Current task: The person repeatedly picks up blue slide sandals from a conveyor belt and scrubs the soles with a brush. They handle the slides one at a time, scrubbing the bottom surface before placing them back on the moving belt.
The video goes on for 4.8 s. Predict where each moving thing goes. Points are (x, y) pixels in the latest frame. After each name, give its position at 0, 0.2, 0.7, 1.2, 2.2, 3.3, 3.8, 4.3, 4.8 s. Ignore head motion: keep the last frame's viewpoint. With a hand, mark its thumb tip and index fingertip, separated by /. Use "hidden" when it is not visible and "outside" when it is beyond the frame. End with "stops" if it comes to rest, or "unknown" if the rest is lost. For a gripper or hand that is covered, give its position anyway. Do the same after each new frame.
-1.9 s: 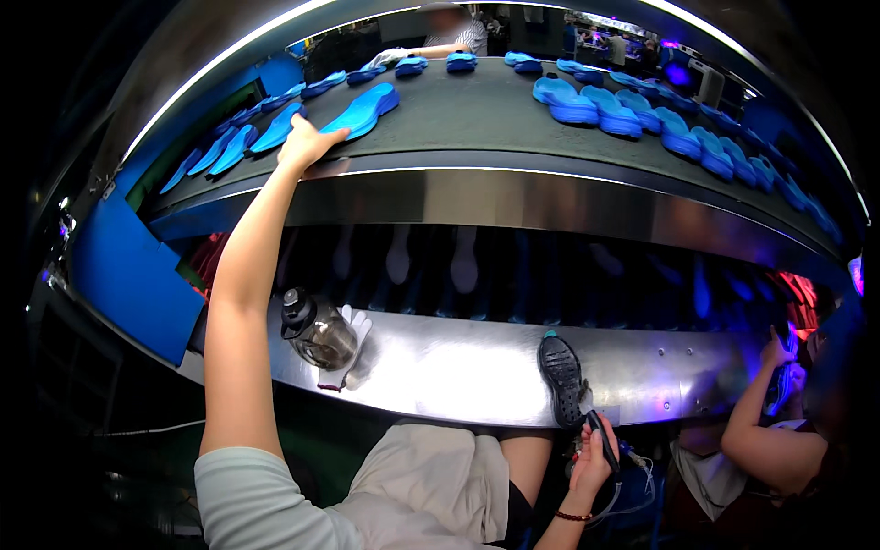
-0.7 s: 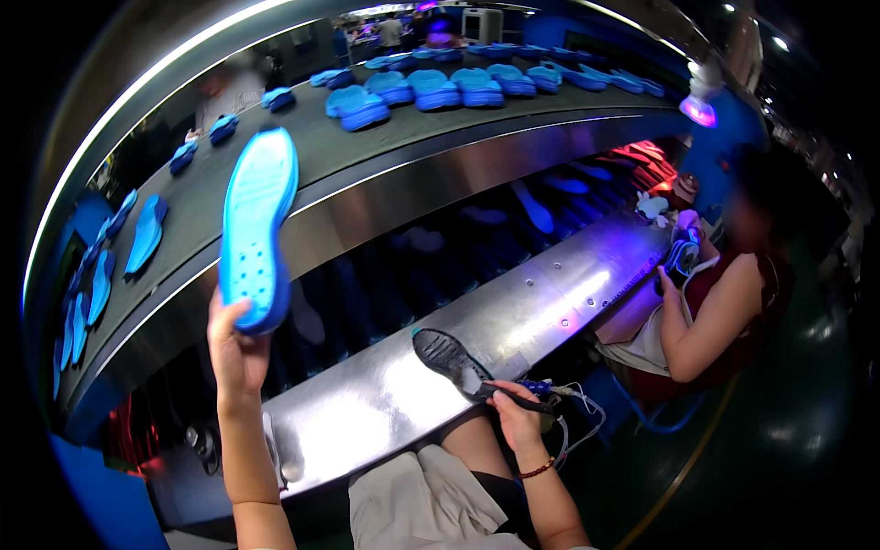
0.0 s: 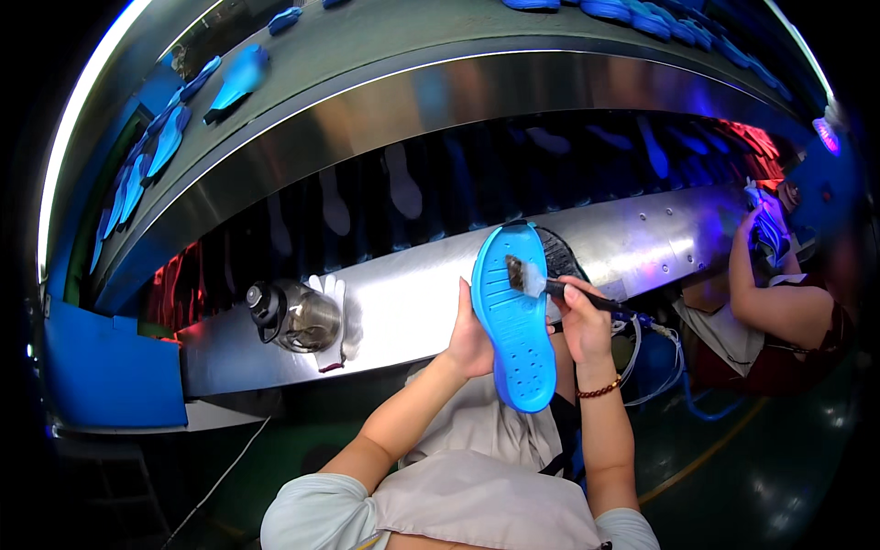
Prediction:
black-handled brush with hose: (561, 289) (562, 271) (539, 362) (564, 307) (560, 343) (571, 361) (593, 342) (596, 334) (546, 382)
blue sandal sole: (514, 316) (516, 319) (472, 289) (504, 301) (458, 235) (564, 289) (543, 310) (481, 277) (470, 280)
left hand: (455, 278)/(537, 287) (465, 283)/(541, 294) (423, 265)/(493, 268) (444, 260)/(522, 264) (382, 232)/(482, 211) (513, 274)/(540, 287) (495, 290)/(516, 307) (416, 227)/(476, 243) (404, 241)/(481, 232)
right hand: (571, 292)/(563, 278) (567, 270)/(562, 256) (523, 362)/(520, 347) (552, 311)/(544, 296) (555, 354)/(551, 336) (563, 375)/(553, 357) (586, 360)/(575, 344) (585, 342)/(579, 322) (538, 373)/(533, 360)

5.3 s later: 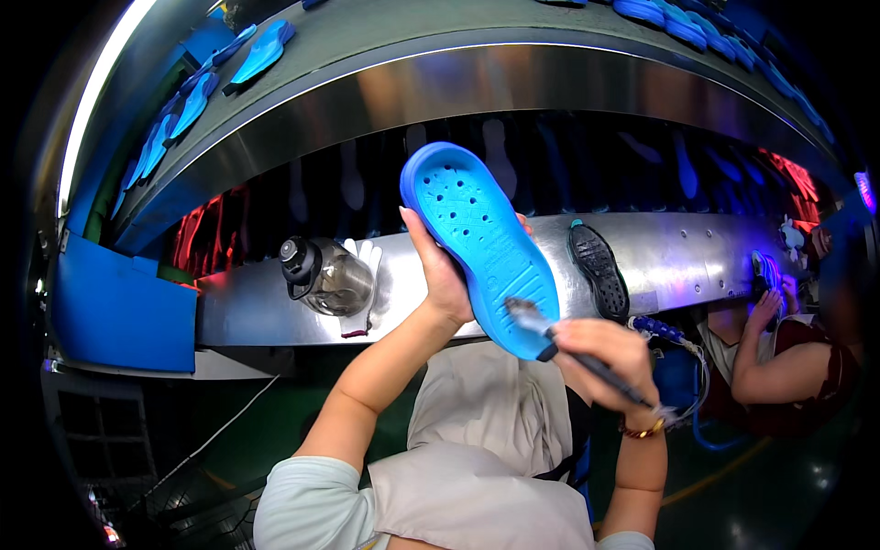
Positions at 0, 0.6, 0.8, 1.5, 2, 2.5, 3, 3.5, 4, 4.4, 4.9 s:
black-handled brush with hose: (577, 353) (580, 327) (567, 342) (571, 369) (597, 366) (614, 339) (620, 344) (657, 326) (652, 328) (644, 329) (658, 309)
blue sandal sole: (481, 250) (523, 198) (521, 195) (571, 208) (578, 316) (562, 293) (563, 234) (344, 9) stops
blue sandal sole: outside outside outside outside outside outside outside outside outside outside (644, 8)
left hand: (396, 211)/(498, 191) (447, 229)/(533, 206) (468, 221)/(525, 208) (506, 210)/(554, 215) (561, 283)/(566, 303) (544, 266)/(560, 283) (511, 225)/(544, 218) outside (563, 15)/outside (569, 18)/outside (639, 28)/(608, 14)
right hand: (565, 362)/(565, 344) (582, 340)/(583, 319) (567, 348)/(572, 326) (560, 379)/(561, 363) (593, 377)/(583, 365) (616, 346)/(607, 330) (628, 337)/(624, 321) (655, 327)/(654, 309) (651, 331)/(650, 316) (645, 330)/(644, 315) (661, 315)/(661, 301)

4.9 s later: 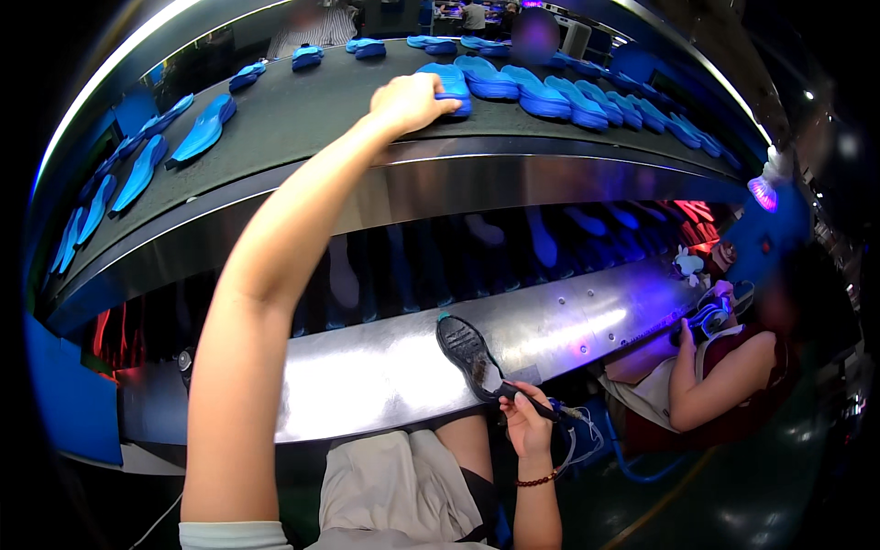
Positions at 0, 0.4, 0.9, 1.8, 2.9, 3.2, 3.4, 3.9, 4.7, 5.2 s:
black-handled brush with hose: (516, 393) (520, 393) (475, 398) (447, 387) (458, 448) (453, 430) (449, 419) (460, 463) (486, 445) (430, 446)
blue sandal sole: (444, 87) (314, 178) (403, 402) (402, 404) (345, 349) (354, 345) (405, 328) (439, 404) (397, 395) (377, 374)
left hand: (460, 107)/(432, 100) (251, 216)/(263, 193) (363, 375)/(424, 386) (349, 359)/(421, 368) (276, 332)/(366, 317) (287, 319)/(376, 308) (339, 355)/(405, 344) (399, 388)/(431, 394) (333, 348)/(373, 370) (325, 336)/(403, 338)
right hand: (520, 398)/(518, 384) (517, 394)/(518, 380) (472, 405)/(468, 387) (431, 402)/(427, 387) (451, 449)/(443, 436) (455, 443)/(447, 427) (446, 433)/(440, 415) (452, 471)/(439, 458) (476, 453)/(466, 438) (417, 441)/(411, 430)

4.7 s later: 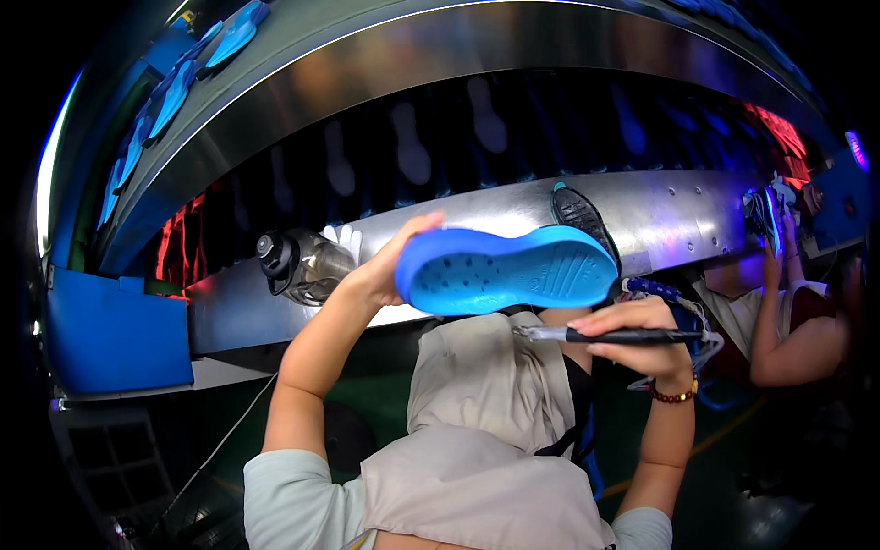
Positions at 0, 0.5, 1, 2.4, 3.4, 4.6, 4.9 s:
black-handled brush with hose: (605, 335) (540, 332) (560, 323) (559, 300) (534, 316) (602, 314) (590, 275)
blue sandal sole: (505, 271) (481, 247) (479, 251) (488, 202) (506, 157) (541, 284) (542, 247)
left hand: (431, 216)/(475, 242) (418, 206)/(509, 207) (408, 196)/(505, 201) (441, 153)/(516, 168) (430, 174)/(488, 157) (521, 231)/(544, 257) (493, 204)/(540, 220)
right hand: (592, 344)/(585, 325) (526, 325)/(521, 311) (548, 331)/(541, 314) (553, 315)/(550, 295) (534, 324)/(532, 296) (593, 334)/(577, 320) (591, 285)/(580, 264)

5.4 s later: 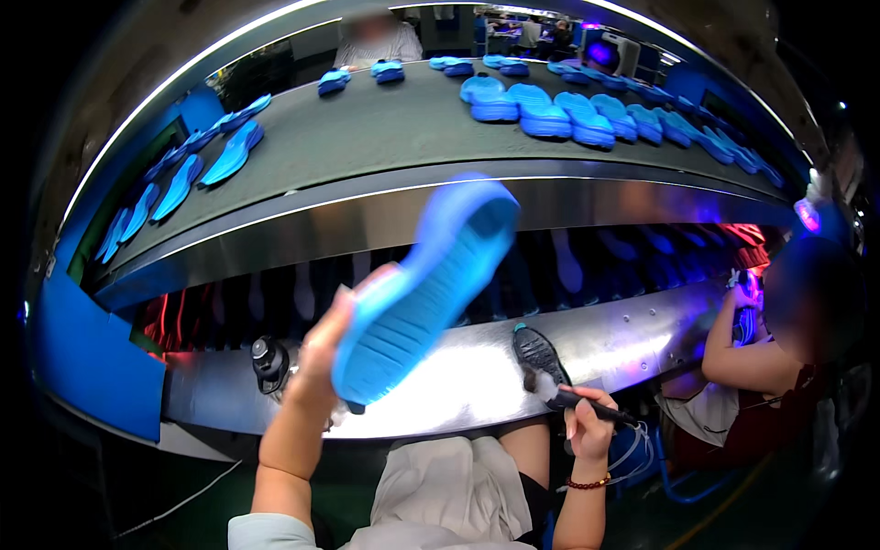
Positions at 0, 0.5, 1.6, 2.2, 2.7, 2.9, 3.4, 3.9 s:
black-handled brush with hose: (577, 401) (578, 404) (562, 390) (568, 398) (576, 399) (581, 387) (588, 392) (602, 392)
blue sandal sole: (424, 291) (300, 137) (269, 136) stops
blue sandal sole: (490, 98) (490, 98) (490, 98) (473, 83) (400, 131) (385, 310) (424, 413) (494, 422)
left hand: (340, 280)/(397, 268) (248, 132)/(290, 107) (443, 65)/(417, 73) (430, 86)/(423, 95) (318, 164)/(336, 160) (353, 341)/(364, 334) (414, 421)/(422, 429) (448, 383)/(505, 397)
right hand: (576, 404)/(570, 393) (578, 401)/(574, 393) (567, 392)/(562, 385) (572, 398)/(566, 391) (580, 396)/(575, 389) (583, 386)/(579, 379) (591, 388)/(586, 381) (600, 396)/(601, 381)

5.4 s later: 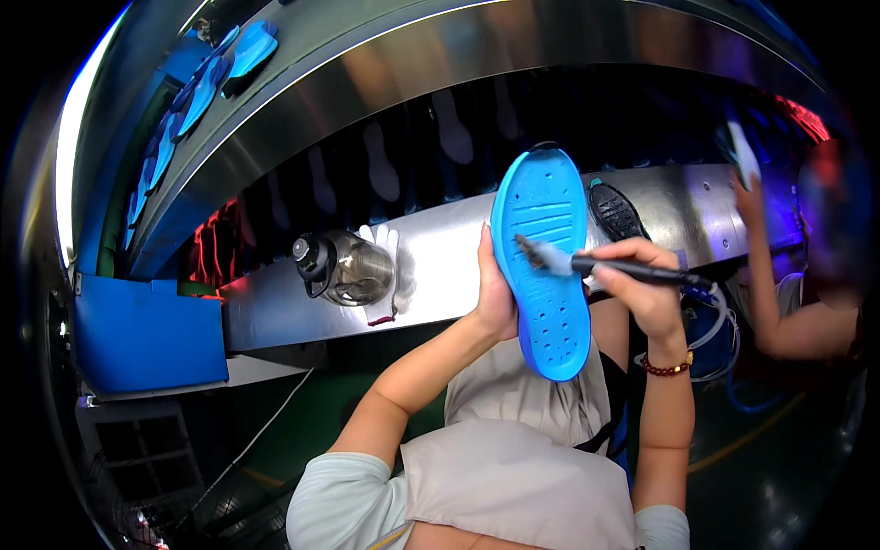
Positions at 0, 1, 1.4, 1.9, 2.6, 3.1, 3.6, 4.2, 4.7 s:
black-handled brush with hose: (602, 267) (608, 323) (601, 335) (622, 348) (638, 337) (590, 361) (596, 343) (596, 292) (580, 319)
blue sandal sole: (542, 261) (482, 202) (577, 198) (581, 294) (519, 231) (513, 240) (497, 211) (528, 167) (544, 163)
left hand: (469, 227)/(555, 225) (399, 200)/(509, 167) (506, 229)/(552, 211) (552, 269)/(571, 279) (462, 184)/(525, 194) (441, 195)/(528, 185) (409, 168)/(519, 150) (471, 199)/(510, 174) (477, 181)/(530, 169)
right hand: (587, 293)/(581, 272) (598, 330)/(595, 306) (594, 341)/(587, 316) (612, 357)/(603, 344) (624, 338)/(622, 315) (576, 345)/(574, 334) (588, 348)/(584, 326) (585, 311)/(582, 292) (574, 338)/(570, 323)

